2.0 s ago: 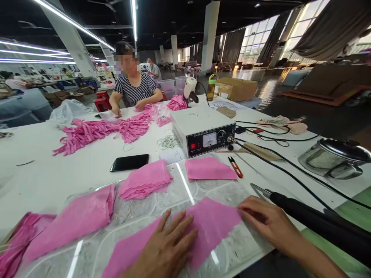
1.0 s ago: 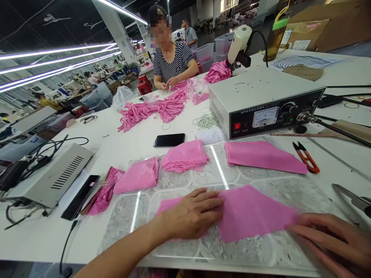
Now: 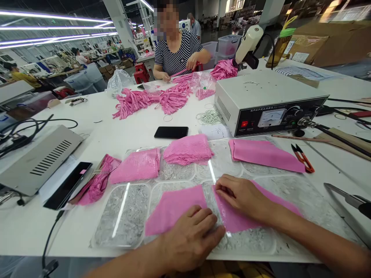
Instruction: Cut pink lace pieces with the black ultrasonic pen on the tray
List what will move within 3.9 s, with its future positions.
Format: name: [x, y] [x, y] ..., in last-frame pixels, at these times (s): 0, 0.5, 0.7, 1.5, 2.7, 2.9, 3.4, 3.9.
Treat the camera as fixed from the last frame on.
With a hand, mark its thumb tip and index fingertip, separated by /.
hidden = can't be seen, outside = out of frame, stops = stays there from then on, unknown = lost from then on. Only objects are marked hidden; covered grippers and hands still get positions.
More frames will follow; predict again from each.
black ultrasonic pen: [362, 206] [362, 206] [362, 206] [362, 206] [362, 206] [362, 206] outside outside
pink lace piece: [252, 208] [249, 206] [249, 206] [247, 200] [249, 197] [256, 196] [269, 198] [269, 198]
left hand: [217, 239]/[225, 231] [218, 239]/[227, 229] [220, 240]/[228, 229] [229, 231]/[236, 214] [228, 228]/[237, 213] [242, 230]/[250, 210] [277, 215]/[290, 208] [277, 218]/[287, 209]
right hand: [220, 189]/[219, 194] [219, 186]/[219, 191] [219, 186]/[218, 191] [308, 206]/[295, 204] [309, 200]/[299, 202] [321, 210]/[299, 205] outside outside

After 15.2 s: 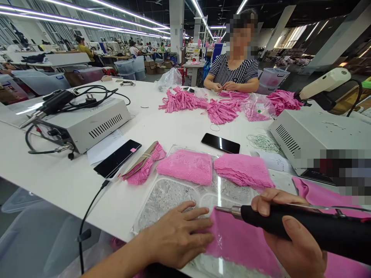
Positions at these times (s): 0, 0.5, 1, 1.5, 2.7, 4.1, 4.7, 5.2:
black ultrasonic pen: [307, 228] [304, 230] [300, 236] [296, 240] [273, 255] [358, 232] outside outside
left hand: [209, 249]/[215, 240] [206, 254]/[212, 242] [189, 270]/[200, 257] [187, 272]/[201, 261] [185, 273]/[198, 264] [208, 230]/[221, 222] stops
right hand: [287, 215]/[280, 206] [284, 214]/[280, 209] [283, 223]/[274, 213] [286, 228]/[275, 217] [265, 245]/[255, 236] [313, 212]/[307, 205] [351, 216]/[342, 210] [348, 213]/[342, 208]

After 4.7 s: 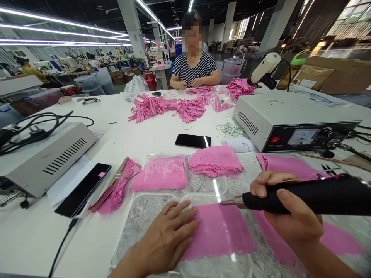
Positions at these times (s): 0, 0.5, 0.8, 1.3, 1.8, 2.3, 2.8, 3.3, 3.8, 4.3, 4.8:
black ultrasonic pen: [307, 198] [310, 196] [343, 196] [336, 195] [359, 203] [359, 202] outside outside outside outside outside
left hand: [188, 237]/[200, 224] [187, 235]/[200, 223] [186, 235]/[201, 221] [188, 235]/[201, 221] [186, 234]/[200, 219] [184, 234]/[200, 221] [186, 234]/[201, 222] [186, 235]/[201, 220] [229, 251]/[238, 241] [289, 254]/[276, 227] [291, 255]/[276, 225]
right hand: [280, 188]/[274, 184] [278, 186]/[274, 183] [304, 184]/[301, 180] [297, 183]/[294, 182] [326, 195]/[311, 190] [319, 195]/[307, 191] [351, 216]/[332, 209] [343, 214]/[325, 210] [368, 195]/[353, 191] [347, 193]/[340, 188] [340, 192]/[335, 186]

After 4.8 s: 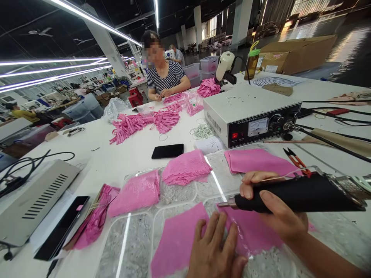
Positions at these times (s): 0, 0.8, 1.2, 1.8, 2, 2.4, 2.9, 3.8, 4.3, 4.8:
black ultrasonic pen: [296, 196] [301, 198] [300, 200] [306, 202] [305, 203] [324, 195] [322, 195] [325, 194] [354, 190] [347, 186]
left hand: [247, 255]/[236, 226] outside/[245, 252] outside/[245, 253] outside/[246, 262] outside/[245, 262] [241, 263]/[237, 241] [234, 235]/[230, 216] [252, 243]/[243, 215] stops
right hand: [260, 188]/[256, 184] [276, 195]/[268, 192] [268, 197]/[264, 196] [288, 204]/[275, 202] [285, 206]/[273, 204] [302, 189]/[292, 187] [289, 187]/[285, 183] [290, 186]/[285, 183] [322, 179]/[317, 177] [313, 178]/[310, 175]

